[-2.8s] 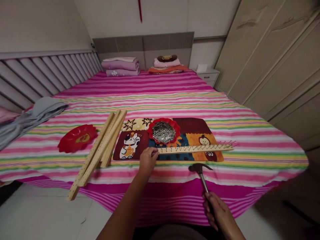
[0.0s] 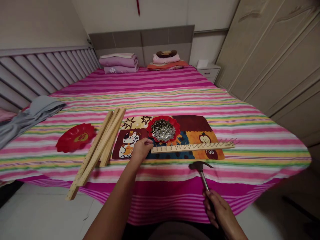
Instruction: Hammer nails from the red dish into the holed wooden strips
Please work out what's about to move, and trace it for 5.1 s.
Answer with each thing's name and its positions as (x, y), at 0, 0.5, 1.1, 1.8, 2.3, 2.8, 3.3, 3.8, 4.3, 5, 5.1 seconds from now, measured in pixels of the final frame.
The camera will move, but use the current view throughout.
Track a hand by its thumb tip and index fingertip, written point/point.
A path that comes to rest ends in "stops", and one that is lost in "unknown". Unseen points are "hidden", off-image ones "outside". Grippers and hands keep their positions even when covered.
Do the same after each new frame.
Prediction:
left hand: (152, 145)/(153, 143) (153, 145)/(154, 145) (152, 147)/(153, 145) (153, 130)/(152, 131) (144, 132)/(143, 132) (146, 152)/(141, 148) (146, 158)/(143, 154) (151, 149)/(150, 148) (152, 150)/(152, 149) stops

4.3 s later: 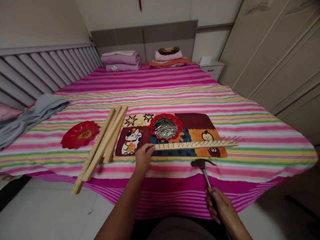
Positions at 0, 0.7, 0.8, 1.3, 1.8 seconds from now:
left hand: (155, 147)/(155, 146) (155, 148)/(157, 147) (155, 148)/(155, 146) (151, 173)/(155, 172) (155, 176)/(158, 175)

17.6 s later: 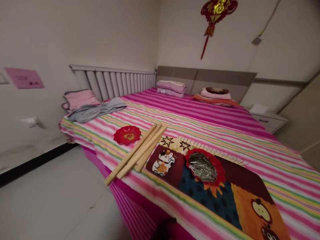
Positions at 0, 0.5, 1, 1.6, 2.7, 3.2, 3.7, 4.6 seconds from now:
wooden strip with empty holes: (143, 150) (146, 147) (146, 138) (190, 192) (202, 187) (188, 179) (177, 174) (174, 173)

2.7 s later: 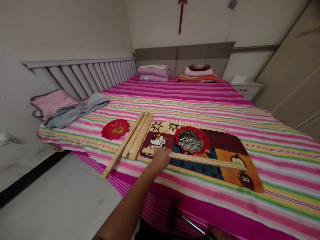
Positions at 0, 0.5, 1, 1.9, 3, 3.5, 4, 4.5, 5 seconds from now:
claw hammer: hidden hidden (191, 223) (201, 216) (210, 210) (211, 214) stops
wooden strip with empty holes: (193, 159) (180, 155) (170, 154) (167, 153) (170, 160) stops
left hand: (169, 157)/(172, 153) (154, 153)/(159, 150) (137, 150)/(142, 144) (175, 157)/(178, 154) (190, 144)/(192, 145) (195, 142)/(196, 142) (196, 137)/(192, 136) (193, 137)/(190, 137) (198, 138)/(194, 135)

